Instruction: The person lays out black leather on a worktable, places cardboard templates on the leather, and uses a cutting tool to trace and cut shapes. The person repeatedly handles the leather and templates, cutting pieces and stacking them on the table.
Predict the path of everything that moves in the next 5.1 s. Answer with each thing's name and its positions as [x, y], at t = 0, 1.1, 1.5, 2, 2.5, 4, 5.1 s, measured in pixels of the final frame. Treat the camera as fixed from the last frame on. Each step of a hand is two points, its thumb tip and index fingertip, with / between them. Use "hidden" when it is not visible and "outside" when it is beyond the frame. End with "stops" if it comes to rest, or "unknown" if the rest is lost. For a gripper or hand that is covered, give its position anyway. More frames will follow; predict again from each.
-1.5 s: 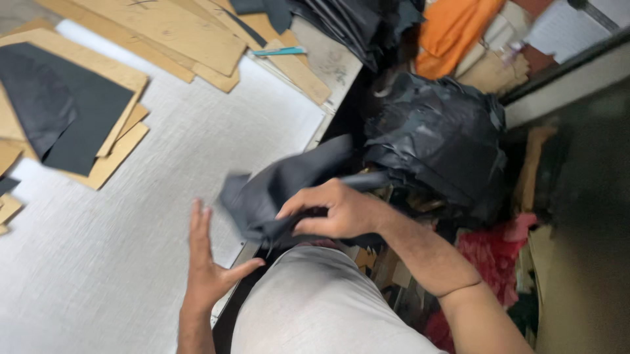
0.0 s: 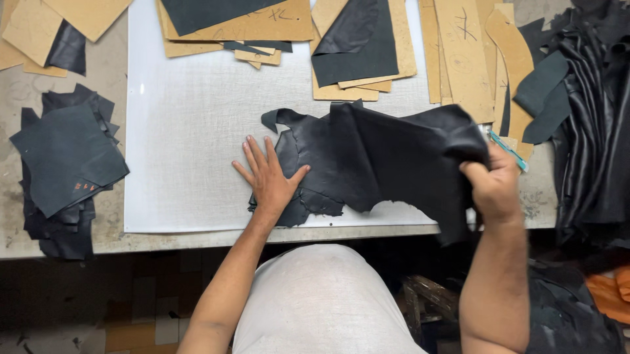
long black leather hide: [369, 162] [292, 176] [295, 174] [302, 177] [287, 161] [242, 89] [253, 130]
left hand: [306, 169]/[276, 141] [225, 155]/[207, 128] [284, 187]/[284, 175] [296, 189]/[290, 161] [311, 190]/[309, 181] [157, 61]/[146, 44] [216, 116]/[167, 86]
right hand: [462, 164]/[453, 148] [467, 133]/[465, 131] [435, 168]/[449, 164] [442, 176]/[450, 168] [356, 194]/[342, 179] [496, 134]/[492, 128] [400, 154]/[424, 143]

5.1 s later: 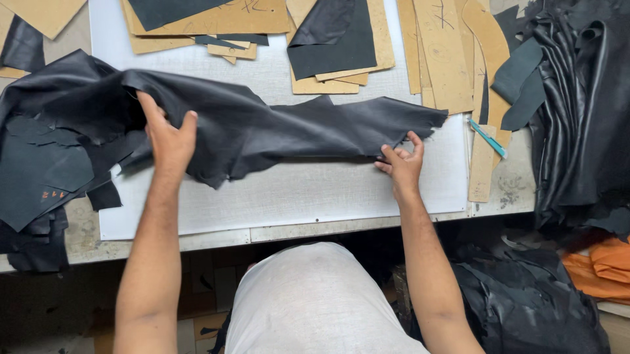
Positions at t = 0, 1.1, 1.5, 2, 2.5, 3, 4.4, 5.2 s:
long black leather hide: [231, 128] [206, 175] [204, 166] [214, 173] [230, 176] [233, 170] [241, 171] [234, 165]
left hand: [192, 114]/[137, 84] [230, 210]/[226, 195] [260, 218]/[255, 200] [288, 194]/[288, 177] [378, 198]/[380, 163] [398, 165]/[402, 134] [128, 142]/[103, 118] [140, 122]/[130, 115]
right hand: [383, 146]/[407, 133] [383, 153]/[394, 157] [398, 157]/[404, 163] [405, 158]/[417, 150] [420, 142]/[426, 136] [422, 157]/[432, 144] [333, 174]/[329, 163] [281, 196]/[276, 173]

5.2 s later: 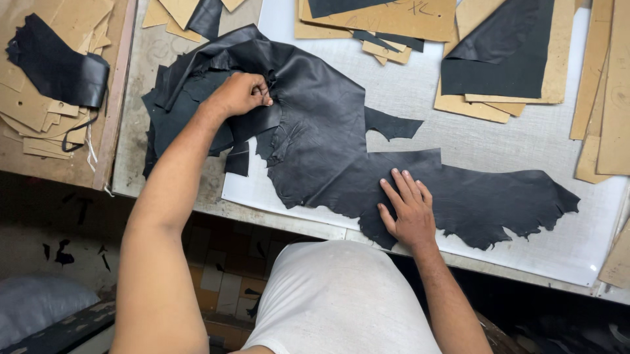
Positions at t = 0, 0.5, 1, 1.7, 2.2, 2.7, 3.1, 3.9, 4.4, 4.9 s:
long black leather hide: [345, 162] [347, 161] [346, 165] [330, 163] [349, 161] [351, 163] [351, 164] [330, 162] [336, 171] [335, 165]
left hand: [274, 100]/[267, 92] [272, 37]/[258, 15] [284, 59]/[268, 46] [282, 159]/[270, 163] [281, 113]/[258, 112] [284, 39]/[275, 9] [284, 145]/[269, 144] [282, 153]/[267, 134] [313, 166]/[302, 137] [481, 243]/[484, 187]
right hand: [381, 206]/[383, 181] [381, 205]/[383, 180] [377, 209]/[384, 178] [333, 188]/[331, 158] [294, 205]/[292, 169] [294, 203]/[295, 165] [303, 192]/[294, 164] [544, 207]/[571, 200] [567, 191]/[576, 196] [560, 191]/[578, 181]

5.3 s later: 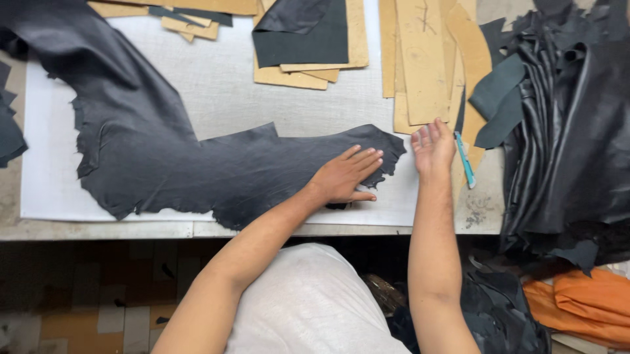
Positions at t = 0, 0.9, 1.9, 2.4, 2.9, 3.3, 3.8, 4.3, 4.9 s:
long black leather hide: [182, 162] [196, 162] [166, 118] [163, 118] [166, 120] stops
long rectangular cardboard template: [423, 44] [319, 94] [270, 164] [257, 165] [247, 163] [243, 164] [244, 163] [242, 165] [262, 165]
left hand: [374, 197]/[376, 153] [113, 194]/[66, 184] [114, 138]/[102, 144] [109, 132]/[94, 134] [116, 107]/[105, 112] [78, 96]/[59, 82] [129, 189]/[105, 179] [117, 196]/[103, 177] [113, 202]/[123, 156]
right hand: [441, 116]/[438, 114] [445, 170]/[457, 143] [178, 190]/[154, 169] [147, 194]/[129, 167] [140, 195]/[123, 170] [143, 195]/[125, 168] [142, 194]/[123, 168] [177, 178]/[161, 159] [401, 179]/[411, 171]

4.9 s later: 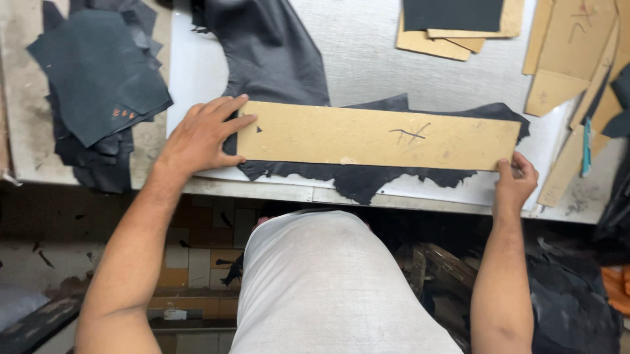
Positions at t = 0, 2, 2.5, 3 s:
long rectangular cardboard template: [379, 136] [306, 221] [365, 139] [355, 137]
left hand: [241, 161]/[254, 117] [220, 166]/[235, 120] [212, 166]/[224, 121] [202, 168]/[210, 121]
right hand: [503, 159]/[514, 152] [427, 349]/[392, 346] [451, 213]/[468, 208] [487, 159]/[495, 147]

